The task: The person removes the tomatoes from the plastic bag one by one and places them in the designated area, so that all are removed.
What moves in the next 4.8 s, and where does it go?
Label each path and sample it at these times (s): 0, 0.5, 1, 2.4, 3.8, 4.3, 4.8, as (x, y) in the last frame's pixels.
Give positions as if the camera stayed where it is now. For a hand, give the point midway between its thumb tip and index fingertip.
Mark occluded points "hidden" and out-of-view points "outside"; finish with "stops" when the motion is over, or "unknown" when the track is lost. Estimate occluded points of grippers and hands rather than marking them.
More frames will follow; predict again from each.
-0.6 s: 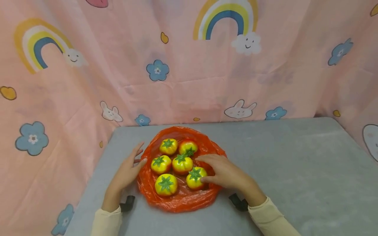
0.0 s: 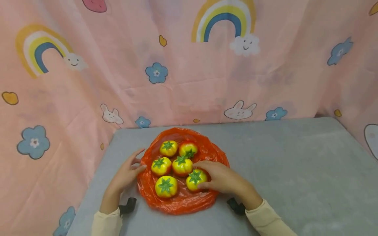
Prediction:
yellow-red tomato: (197, 180) (197, 183) (197, 183) (199, 178) (230, 153) (236, 148) (238, 149)
right hand: (199, 176) (199, 179) (200, 180) (203, 176) (234, 151) (240, 146) (242, 147)

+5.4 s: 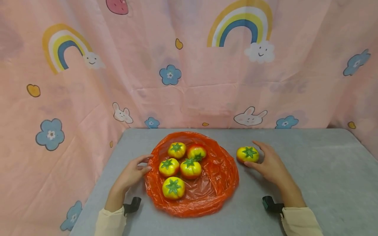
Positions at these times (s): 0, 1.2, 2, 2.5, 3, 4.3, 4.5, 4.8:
yellow-red tomato: (174, 188) (174, 188) (174, 188) (181, 188) (207, 188) (252, 165) (257, 164) (262, 162)
right hand: (252, 151) (176, 186) (180, 186) (187, 186) (211, 187) (256, 165) (261, 164) (265, 162)

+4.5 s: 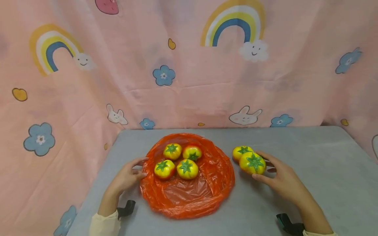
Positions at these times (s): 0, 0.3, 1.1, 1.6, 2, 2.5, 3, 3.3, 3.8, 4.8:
yellow-red tomato: (252, 164) (257, 162) (263, 159) (268, 153) stops
right hand: (257, 163) (261, 161) (268, 157) (273, 150) (270, 153) (275, 153) (262, 149) (239, 154) (209, 160) (191, 168)

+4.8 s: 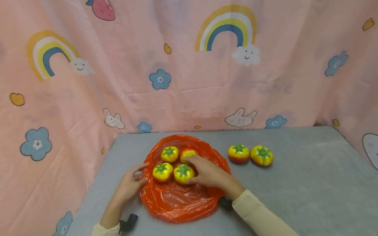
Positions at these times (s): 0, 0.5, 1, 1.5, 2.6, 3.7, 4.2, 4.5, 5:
yellow-red tomato: (184, 174) (183, 175) (183, 177) (182, 178) (190, 177) (230, 165) (252, 158) (262, 153) (273, 149)
right hand: (189, 170) (187, 174) (186, 176) (184, 176) (192, 176) (231, 164) (253, 155) (263, 151) (274, 146)

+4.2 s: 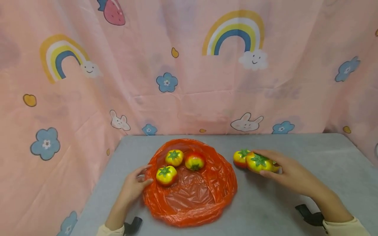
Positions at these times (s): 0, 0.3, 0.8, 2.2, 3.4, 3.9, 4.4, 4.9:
yellow-red tomato: (259, 163) (268, 158) (280, 154) (293, 162) stops
right hand: (259, 161) (269, 156) (281, 152) (293, 158) (294, 160) (292, 146) (238, 155) (203, 172)

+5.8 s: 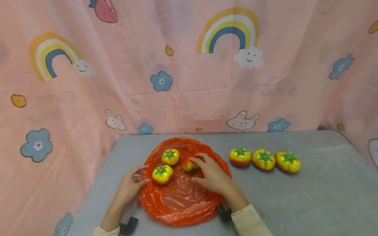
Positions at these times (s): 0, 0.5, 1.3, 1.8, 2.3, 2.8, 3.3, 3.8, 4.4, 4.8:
yellow-red tomato: (190, 164) (190, 161) (189, 162) (190, 166) (190, 169) (190, 170) (190, 170) (193, 175) (196, 195) (197, 199)
right hand: (196, 168) (195, 163) (190, 163) (193, 165) (194, 167) (194, 167) (193, 168) (196, 174) (198, 192) (197, 197)

